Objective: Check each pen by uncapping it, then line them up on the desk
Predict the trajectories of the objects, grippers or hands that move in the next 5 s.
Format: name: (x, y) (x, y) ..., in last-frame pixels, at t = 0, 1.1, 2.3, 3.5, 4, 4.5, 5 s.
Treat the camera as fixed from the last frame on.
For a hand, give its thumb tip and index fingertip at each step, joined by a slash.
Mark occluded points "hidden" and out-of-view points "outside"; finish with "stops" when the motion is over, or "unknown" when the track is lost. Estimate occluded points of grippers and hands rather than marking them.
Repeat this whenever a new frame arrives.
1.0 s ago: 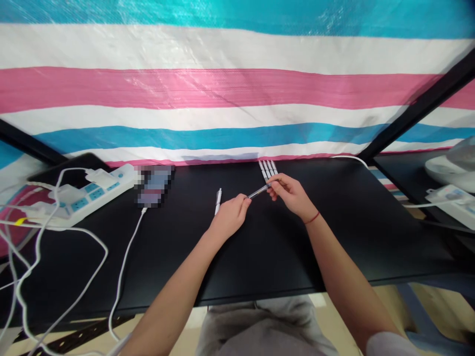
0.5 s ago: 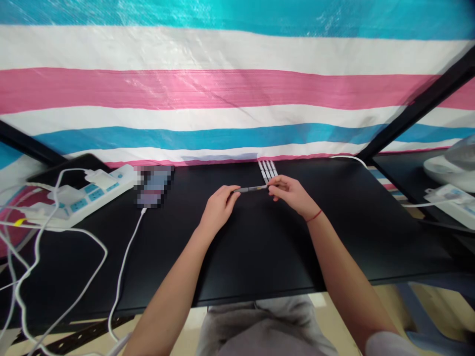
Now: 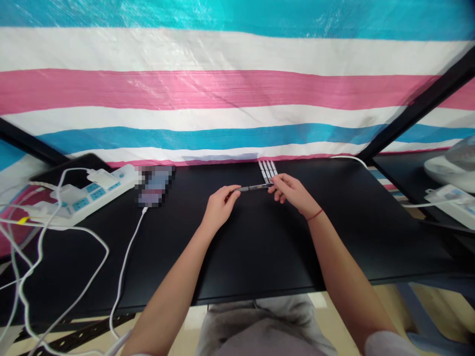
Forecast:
dark gray pen: (256, 187) (256, 189) (260, 176) (255, 183) (255, 184) (255, 185) (265, 188)
left hand: (238, 193)/(241, 188) (239, 193)/(241, 189) (232, 188)/(231, 184) (234, 188)/(234, 184) (233, 188)/(234, 184) (233, 187)/(235, 185) (255, 202)/(254, 200)
right hand: (273, 180)/(271, 185) (272, 182)/(273, 191) (287, 173)/(289, 169) (277, 178)/(275, 183) (277, 179)/(275, 181) (272, 186)/(269, 181) (279, 174)/(281, 167)

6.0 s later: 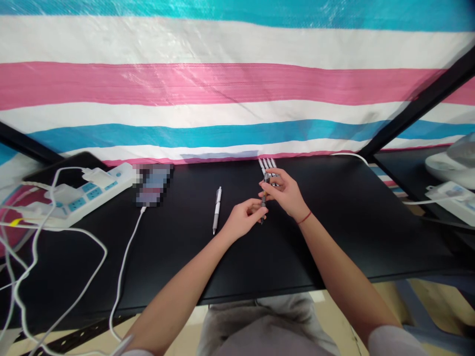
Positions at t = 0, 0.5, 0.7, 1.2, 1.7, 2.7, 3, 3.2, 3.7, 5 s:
dark gray pen: (264, 197) (265, 198) (264, 198) (264, 198) (264, 198) (242, 178) (286, 168) (283, 172) (282, 171) (279, 167)
white pen with gray grip: (217, 210) (217, 210) (217, 210) (217, 210) (217, 210) (217, 210) (217, 210) (217, 211) (221, 195) (253, 185)
left hand: (268, 210)/(268, 206) (267, 210)/(268, 206) (268, 210)/(268, 207) (267, 210)/(268, 207) (267, 210)/(267, 206) (251, 193)/(249, 187) (235, 190)/(238, 188) (226, 193)/(222, 191) (222, 197)/(221, 196) (239, 192)/(240, 186)
right hand: (264, 185)/(266, 173) (264, 185)/(266, 173) (264, 185)/(266, 173) (265, 185)/(266, 173) (264, 185)/(265, 174) (257, 194)/(258, 195) (289, 178)/(291, 183) (287, 179)/(289, 184) (284, 180)/(286, 185) (271, 180)/(270, 182)

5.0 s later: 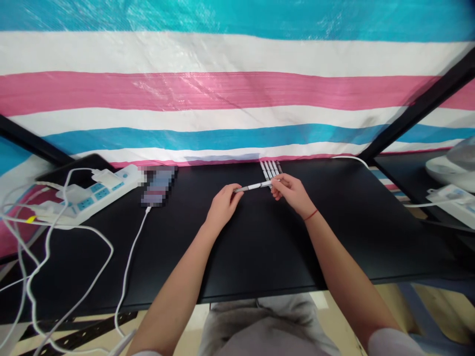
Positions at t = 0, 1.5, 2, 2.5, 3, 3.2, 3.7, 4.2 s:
white pen with gray grip: (255, 186) (255, 182) (255, 185) (255, 185) (256, 186) (258, 179) (264, 177) (258, 179)
left hand: (241, 194)/(242, 188) (236, 188)/(237, 185) (235, 188)/(236, 185) (235, 189)/(236, 186) (234, 188)/(235, 185) (231, 186)/(232, 184) (227, 183)/(228, 182) (231, 186)/(233, 184)
right hand: (272, 182)/(271, 184) (275, 177)/(274, 185) (272, 180)/(272, 189) (270, 184)/(271, 186) (270, 186)/(272, 182) (278, 178)/(278, 177) (288, 173)/(289, 171) (280, 179)/(281, 175)

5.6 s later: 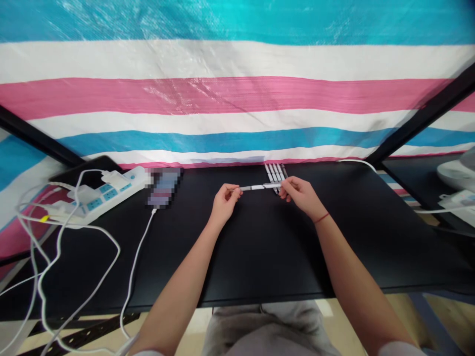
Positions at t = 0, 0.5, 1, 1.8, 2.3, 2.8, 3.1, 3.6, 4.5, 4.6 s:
white pen with gray grip: (260, 187) (260, 186) (260, 186) (274, 193) (272, 197) (272, 199) stops
left hand: (240, 190)/(238, 189) (240, 189)/(238, 189) (240, 189)/(238, 188) (267, 211)/(261, 211) (274, 213)/(269, 202) (274, 213)/(269, 208) stops
right hand: (283, 182)/(283, 188) (281, 185)/(281, 184) (278, 188)/(277, 184) (282, 180)/(288, 171) (274, 189)/(278, 177) (271, 190)/(275, 178) stops

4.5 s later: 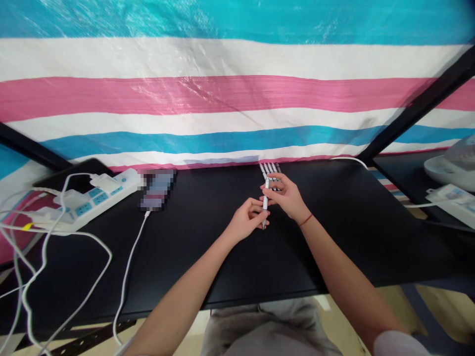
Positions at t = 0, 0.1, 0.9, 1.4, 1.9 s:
white pen with gray grip: (266, 200) (266, 201) (250, 186) (286, 166) (284, 175)
left hand: (270, 213)/(263, 209) (270, 213)/(264, 209) (259, 202)/(254, 194) (258, 200)/(255, 198) (253, 199)/(255, 199)
right hand: (266, 191)/(268, 178) (266, 190)/(268, 179) (260, 196)/(260, 187) (286, 182)/(286, 183) (288, 181)/(288, 184)

